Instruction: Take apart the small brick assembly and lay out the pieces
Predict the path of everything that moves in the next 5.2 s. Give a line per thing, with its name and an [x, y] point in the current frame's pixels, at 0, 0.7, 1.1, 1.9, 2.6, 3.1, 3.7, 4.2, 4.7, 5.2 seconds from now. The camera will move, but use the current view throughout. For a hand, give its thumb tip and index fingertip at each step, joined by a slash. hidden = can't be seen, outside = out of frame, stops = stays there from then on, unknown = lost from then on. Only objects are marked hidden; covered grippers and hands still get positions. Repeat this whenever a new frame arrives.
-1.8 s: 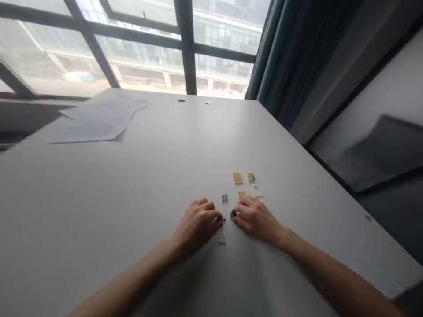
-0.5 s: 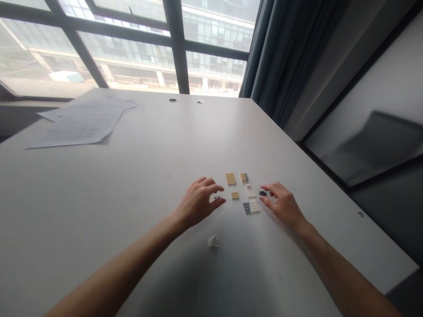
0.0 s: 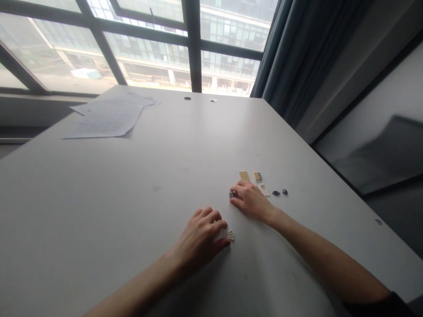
pair of small grey bricks: [232, 195] [242, 193] [295, 202] [290, 203] [290, 203] hidden hidden hidden hidden hidden
bunch of small white bricks: [229, 236] [238, 230] [255, 226] [288, 218] [288, 218] hidden hidden hidden hidden hidden
pile of tan, white and grey bricks: [253, 182] [253, 182] [253, 182] [253, 182] [253, 182] [253, 182] [212, 184] [180, 203] [188, 203] [172, 213]
left hand: [229, 240]/[227, 232] [239, 232]/[236, 232] [295, 221]/[288, 219] [118, 212]/[118, 218] [176, 297]/[188, 226] [178, 262]/[193, 237] [212, 203]/[212, 172] [190, 236]/[184, 198] [200, 212]/[195, 185] [189, 242]/[181, 198]
right hand: [231, 199]/[229, 192] [242, 197]/[240, 195] [295, 201]/[293, 200] [301, 187]/[300, 190] unknown

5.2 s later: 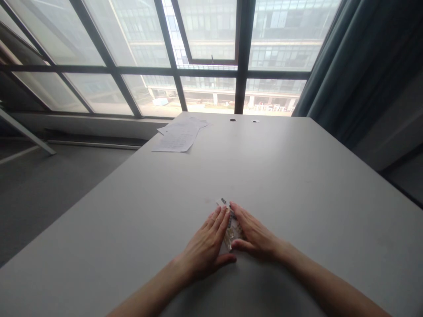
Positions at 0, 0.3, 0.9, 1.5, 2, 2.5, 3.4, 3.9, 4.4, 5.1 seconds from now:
pile of tan, white and grey bricks: [231, 229] [241, 224] [196, 205] [172, 196] [171, 195] [169, 195] [169, 195] [177, 193] [241, 215] [235, 206]
left hand: [236, 261]/[231, 214] [244, 235]/[243, 204] [196, 217]/[195, 193] [168, 184]/[164, 173] [172, 185]/[175, 178] [109, 184]/[131, 167] [240, 292]/[249, 233] [180, 187]/[176, 176] [245, 210]/[247, 197] [235, 217]/[236, 192]
right hand: [229, 249]/[229, 206] [239, 251]/[244, 210] [192, 221]/[198, 192] [176, 195]/[184, 179] [165, 208]/[180, 183] [290, 187]/[267, 177] [274, 289]/[262, 237] [269, 252]/[263, 244] [239, 240]/[247, 203] [236, 220]/[235, 196]

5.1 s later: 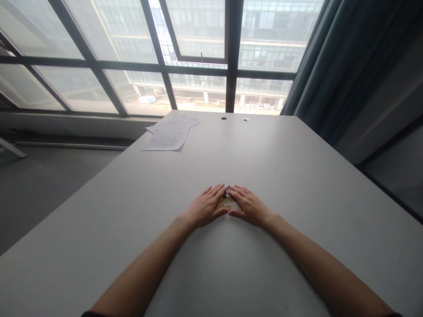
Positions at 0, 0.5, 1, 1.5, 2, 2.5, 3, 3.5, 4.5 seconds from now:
pile of tan, white and grey bricks: [227, 200] [231, 192] [227, 190] [228, 188] [231, 187] stops
left hand: [228, 211]/[228, 188] [230, 197]/[231, 182] [221, 198]/[222, 185] [215, 194]/[217, 188] [217, 195]/[215, 193] [227, 188]/[228, 188] [230, 183]/[229, 186] [220, 208]/[223, 206] [223, 212]/[223, 210]
right hand: [229, 214]/[227, 191] [229, 204]/[231, 184] [232, 201]/[230, 184] [239, 195]/[236, 186] [237, 200]/[233, 195] [238, 197]/[235, 193] [241, 193]/[238, 191] [229, 204]/[225, 212] [236, 207]/[234, 204]

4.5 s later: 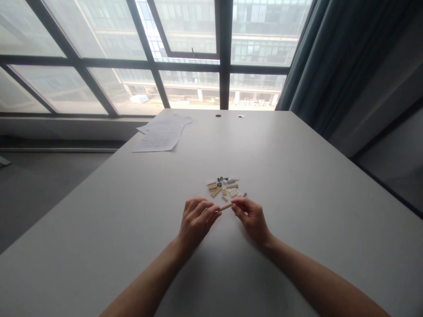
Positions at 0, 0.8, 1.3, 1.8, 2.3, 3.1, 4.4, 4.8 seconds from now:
long tan brick: [226, 207] [227, 209] [226, 211] [226, 210] [223, 215] [222, 213] [211, 216] [212, 219]
left hand: [219, 212]/[219, 211] [221, 215]/[221, 214] [219, 214]/[219, 214] [219, 213]/[219, 211] [216, 210]/[220, 206] [224, 221]/[223, 203] [210, 225]/[212, 210] [214, 202]/[210, 197]
right hand: [233, 207]/[231, 203] [235, 205]/[233, 208] [235, 206]/[234, 214] [235, 209]/[232, 210] [229, 221]/[226, 222] [227, 220]/[223, 222] [241, 202]/[237, 202] [242, 199]/[237, 200]

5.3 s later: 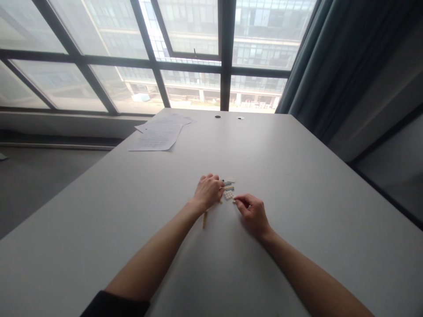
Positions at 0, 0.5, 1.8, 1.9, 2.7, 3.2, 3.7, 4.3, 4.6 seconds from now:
long tan brick: [226, 188] [230, 196] [218, 215] [225, 207] [218, 216] [216, 217] [213, 220] [210, 221] [209, 221]
left hand: [223, 188]/[225, 189] [225, 194]/[224, 197] [217, 207]/[215, 208] [212, 202]/[210, 204] [222, 211]/[218, 210] [221, 212]/[216, 210] [203, 233]/[206, 211] [207, 228]/[208, 213] [207, 228]/[209, 212]
right hand: [237, 201]/[233, 200] [238, 197]/[236, 193] [218, 229]/[217, 207] [230, 212]/[221, 203] [215, 230]/[220, 207] [219, 225]/[219, 206] [213, 232]/[213, 212] [212, 230]/[213, 219] [213, 228]/[211, 221]

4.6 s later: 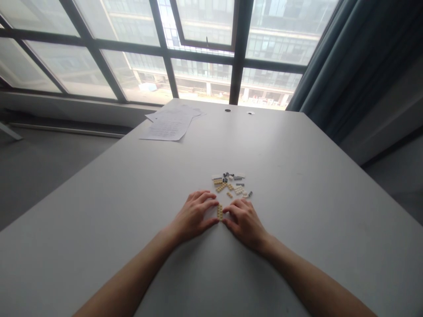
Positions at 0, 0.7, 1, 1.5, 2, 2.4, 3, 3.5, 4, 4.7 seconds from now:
short tan brick: [229, 195] [229, 195] [229, 195] [230, 195] [236, 197] [236, 199] [237, 201] [237, 201] [236, 201] [232, 211]
left hand: [218, 220]/[220, 205] [217, 220]/[220, 205] [217, 210]/[217, 197] [227, 192]/[232, 191] [232, 197]/[232, 198] [233, 198]/[233, 200] [232, 200]/[235, 201] [232, 201]/[235, 201] [232, 202]/[234, 204] [216, 190]/[219, 190]
right hand: [223, 220]/[222, 213] [225, 217]/[223, 213] [228, 213]/[226, 211] [239, 203]/[237, 205] [239, 201]/[237, 200] [237, 204]/[236, 199] [239, 200]/[236, 203] [240, 201]/[236, 202] [239, 202]/[235, 202] [228, 213]/[232, 209]

